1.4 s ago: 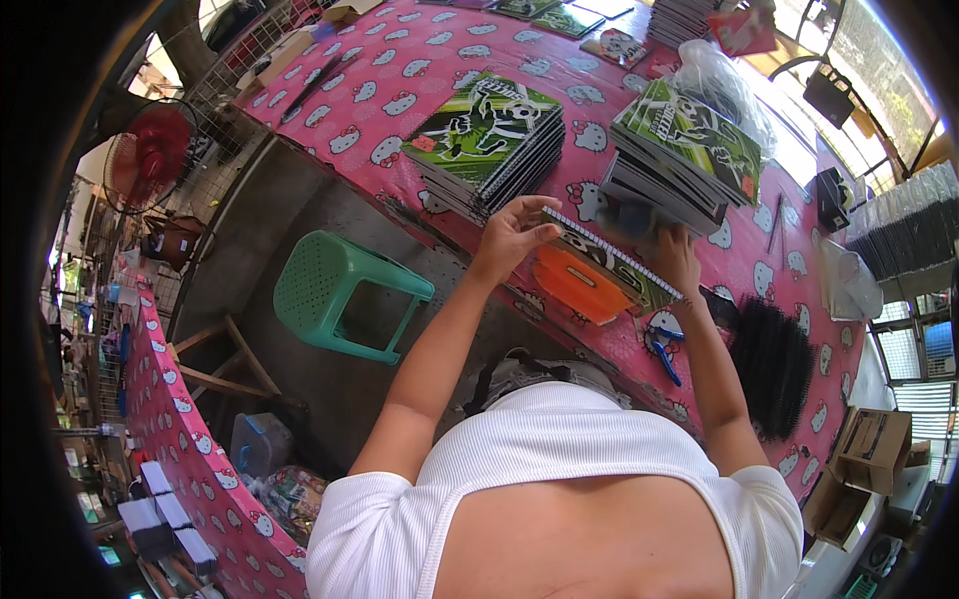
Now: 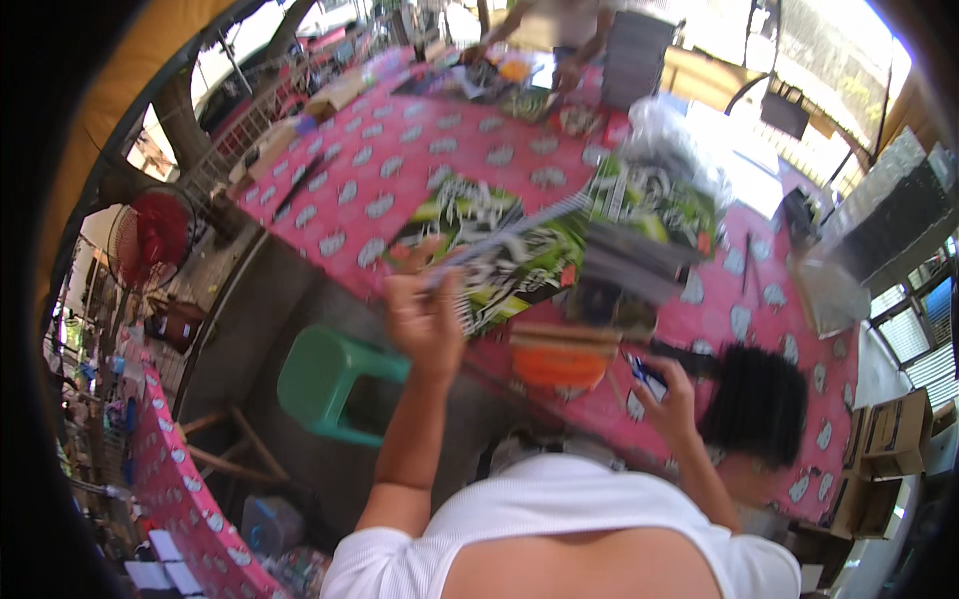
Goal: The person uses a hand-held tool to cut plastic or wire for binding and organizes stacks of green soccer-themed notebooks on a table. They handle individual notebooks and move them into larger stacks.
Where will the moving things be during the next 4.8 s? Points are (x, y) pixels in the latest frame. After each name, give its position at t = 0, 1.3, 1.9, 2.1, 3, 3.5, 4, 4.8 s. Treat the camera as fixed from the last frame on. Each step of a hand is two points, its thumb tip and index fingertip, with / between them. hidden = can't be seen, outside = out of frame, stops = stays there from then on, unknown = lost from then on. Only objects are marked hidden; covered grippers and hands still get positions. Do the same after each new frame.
green soccer notebook: (512, 267) (450, 224) stops
green soccer notebook: (653, 202) (653, 202) (651, 200) (654, 203) (632, 320) (572, 342) (621, 365) (577, 344)
blue-handled cutting pliers: (646, 374) (649, 397) stops
left hand: (455, 271)/(436, 284) (397, 399)/(409, 242) outside/(755, 579) outside (558, 323)/(556, 307) (559, 348)/(497, 307) (577, 349)/(554, 350) (523, 302)/(521, 289)
right hand: (632, 389)/(643, 365) (723, 223)/(741, 218) (708, 217)/(708, 227) (702, 214)/(698, 229) (648, 330)/(656, 306) (610, 353)/(624, 321) (647, 349)/(656, 346) (613, 387)/(625, 346)

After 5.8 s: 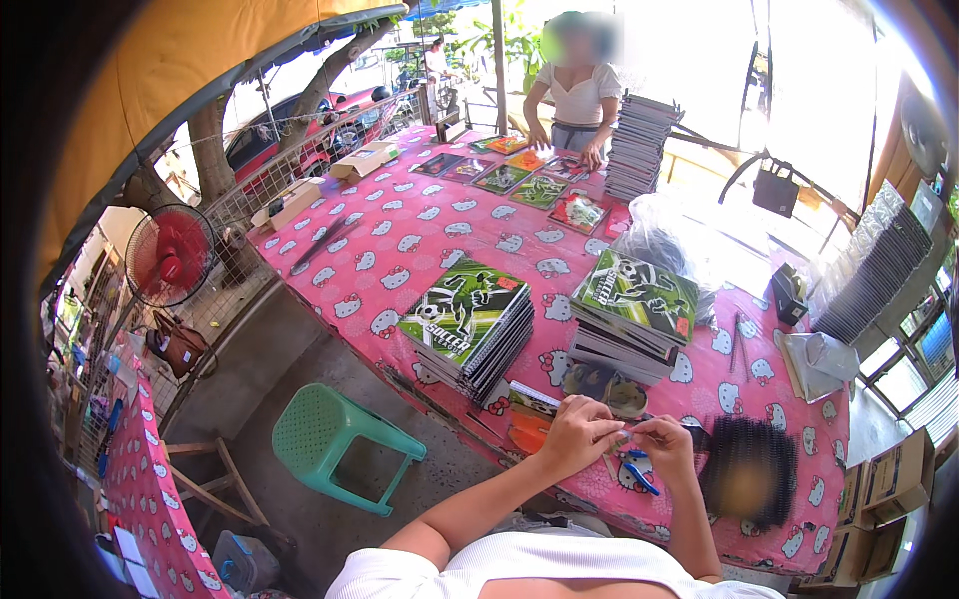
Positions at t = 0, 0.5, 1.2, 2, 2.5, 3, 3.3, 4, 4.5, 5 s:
green soccer notebook: (542, 406) (544, 408) (543, 406) (545, 411) (539, 410) (562, 418) (573, 421) (576, 415) stops
blue slide sandal: (605, 389) (605, 389) (605, 389) (605, 389) (605, 389) (597, 382) (683, 383) (627, 381) (570, 380) (565, 376)
black spiral binding coil: (635, 431) (634, 432) (633, 426) (630, 431) (618, 427) (602, 425) (602, 423) (589, 408) (581, 404) (572, 404)
left hand: (619, 435)/(619, 423) (618, 437)/(616, 426) (618, 434)/(616, 424) (605, 431)/(607, 417) (604, 432)/(606, 420) (597, 434)/(599, 411) (604, 429)/(589, 417) (577, 415)/(556, 399) (549, 406)/(524, 384) (518, 395)/(513, 374)
right hand: (640, 432)/(639, 424) (629, 438)/(629, 433) (633, 439)/(634, 428) (633, 435)/(633, 419) (624, 431)/(629, 423) (608, 406)/(619, 383) (646, 407)/(650, 378) (617, 402)/(612, 373) (592, 400)/(579, 374) (582, 392)/(587, 369)

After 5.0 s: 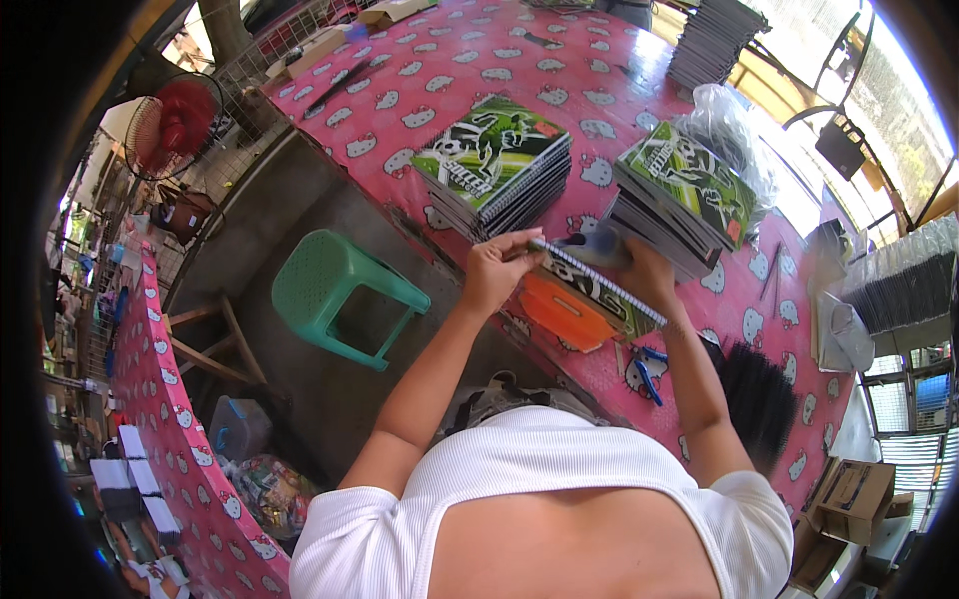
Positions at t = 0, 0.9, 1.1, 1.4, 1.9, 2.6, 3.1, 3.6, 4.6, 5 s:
green soccer notebook: (596, 289) (580, 279) (576, 276) (568, 270) (608, 303) (578, 273) (578, 272) (605, 131) (496, 146) (496, 146)
green soccer notebook: (689, 183) (689, 183) (689, 183) (689, 183) (689, 183) (689, 183) (689, 183) (693, 183) (699, 184) (616, 248)
blue-handled cutting pliers: (647, 370) hidden hidden hidden (653, 375) (620, 366) (636, 378) (649, 384) stops
blue slide sandal: (596, 246) (625, 270) stops
black spiral binding coil: (599, 279) (567, 256) (565, 254) (566, 259) (620, 295) (622, 308) (622, 301) hidden hidden hidden
left hand: (541, 255)/(539, 230) (561, 263)/(564, 238) (560, 263)/(566, 243) (557, 264)/(566, 246) (570, 264)/(563, 252) (591, 330)/(594, 322) (590, 333)/(586, 320) (424, 163)/(412, 146) (473, 161)/(472, 145) (581, 213)/(583, 209)
right hand: (610, 269)/(621, 245) (575, 262)/(581, 257) (572, 262)/(578, 257) (566, 298)/(584, 275) (636, 363)/(652, 341) (611, 377)/(632, 351) (627, 393)/(637, 373) (682, 153)/(698, 127) (672, 204)/(673, 184) (614, 294)/(623, 267)

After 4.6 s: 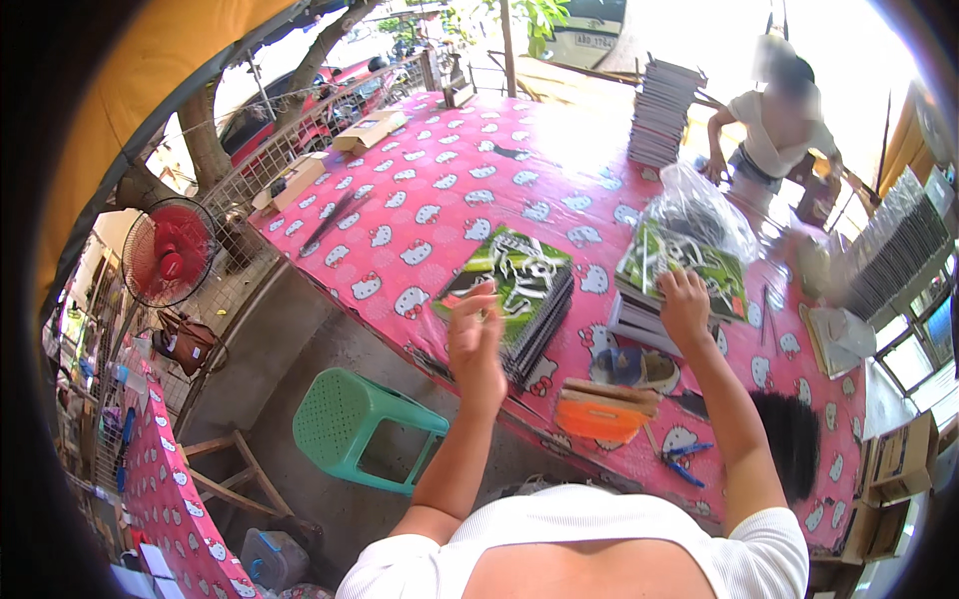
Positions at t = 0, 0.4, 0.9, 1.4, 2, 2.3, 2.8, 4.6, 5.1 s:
green soccer notebook: (682, 270) (631, 357) (613, 388) (596, 390) (592, 393) (588, 388) (581, 388) (591, 390) (608, 389)
black spiral binding coil: hidden hidden hidden (728, 394) (665, 400) (664, 398) (657, 399) (645, 398) (643, 395)
left hand: (496, 314)/(490, 297) (593, 334)/(591, 328) (592, 366)/(579, 313) (655, 404)/(655, 387) (654, 404)/(650, 394) (651, 402)/(649, 390) (638, 407)/(634, 394) (638, 406)/(634, 394) (632, 402)/(626, 389)
right hand: (662, 295)/(659, 278) (635, 394)/(638, 370) (641, 416)/(646, 405) (724, 396)/(728, 386) (667, 407)/(665, 394) (668, 406)/(664, 390) (668, 404)/(672, 394) (655, 403)/(657, 398) (628, 384)/(638, 356)

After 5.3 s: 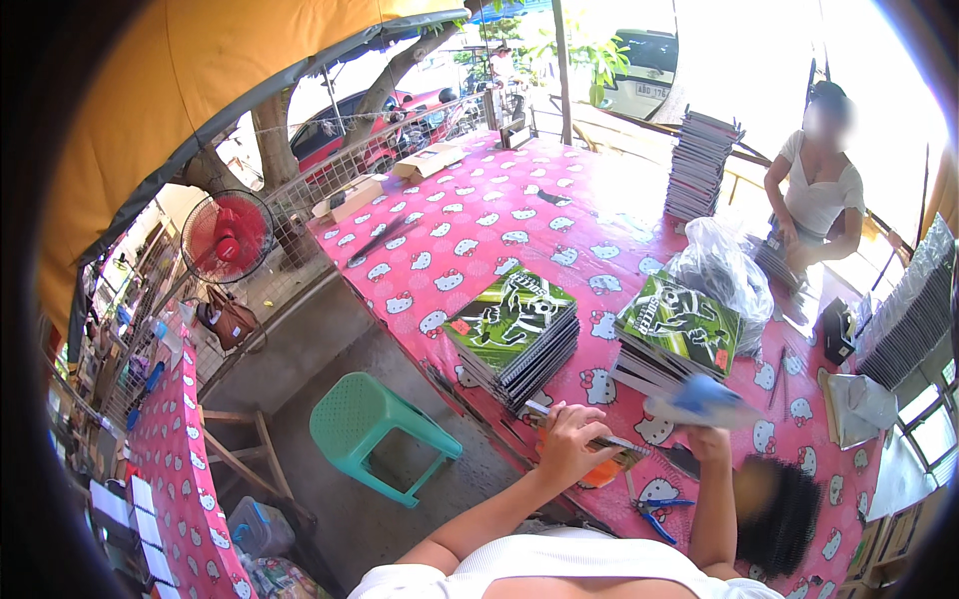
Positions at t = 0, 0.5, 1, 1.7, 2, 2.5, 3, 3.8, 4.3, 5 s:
green soccer notebook: (587, 434) (584, 431) (605, 434) (607, 430) (604, 430) (567, 427) (575, 420) (513, 312) stops
green soccer notebook: (680, 322) (680, 322) (680, 322) (680, 322) (680, 322) (680, 322) (680, 322) (680, 322) (730, 332) (589, 431)
blue-handled cutting pliers: (656, 514) (656, 514) (656, 514) (656, 514) (656, 514) (651, 509) (617, 491) (658, 502) stops
blue slide sandal: (701, 404) (647, 422) (616, 402) (595, 379) (624, 412) (646, 425) stops
black spiral binding coil: (625, 443) (614, 441) (613, 425) (603, 420) (598, 422) (616, 438) (619, 440) hidden hidden hidden
left hand: (618, 445)/(608, 432) (617, 443)/(605, 429) (579, 426)/(566, 406) (551, 405)/(545, 384) (555, 405)/(551, 391) (597, 474)/(598, 462) (594, 471)/(594, 458) (444, 294)/(437, 300) (489, 300)/(465, 279) (566, 433)/(536, 385)
right hand: (665, 426)/(667, 399) (653, 435)/(653, 404) (637, 419)/(631, 385) (605, 403)/(598, 373) (648, 436)/(657, 407) (649, 520)/(667, 495) (614, 502)/(621, 482) (726, 364)/(743, 355) (755, 355)/(765, 357) (619, 481)/(643, 445)

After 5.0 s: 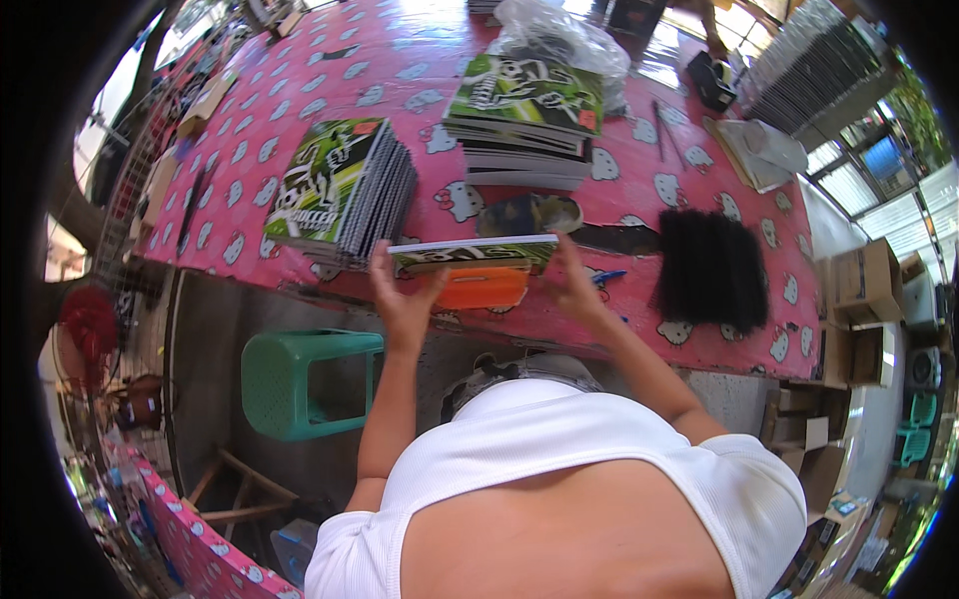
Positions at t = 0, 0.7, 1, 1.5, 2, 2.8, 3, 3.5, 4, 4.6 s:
green soccer notebook: (474, 255) (462, 251) (455, 250) (451, 262) (454, 259) (452, 254) (453, 255) (451, 259) (476, 263) (490, 255)
blue slide sandal: (529, 217) (529, 217) (529, 217) (529, 217) (529, 217) (529, 217) (529, 217) (529, 217) (572, 190) (523, 217)
black spiral binding coil: hidden (666, 202) (559, 254) (551, 275) (549, 265) (539, 260) (536, 259) (525, 264) (524, 262) (508, 248)
left hand: (448, 270)/(389, 238) (526, 264)/(530, 223) (534, 264)/(530, 252) (527, 290)/(529, 277) (528, 270)/(523, 255) (524, 268)/(526, 251) (524, 269)/(526, 250) (524, 272)/(518, 245) (522, 271)/(507, 259) (491, 258)/(462, 241)
right hand: (535, 291)/(539, 242) (653, 207)/(648, 198) (564, 264)/(558, 246) (560, 276)/(551, 271) (555, 268)/(556, 249) (539, 272)/(547, 251) (537, 267)/(547, 251) (538, 266)/(543, 253) (565, 230)/(560, 206) (548, 230)/(536, 201)

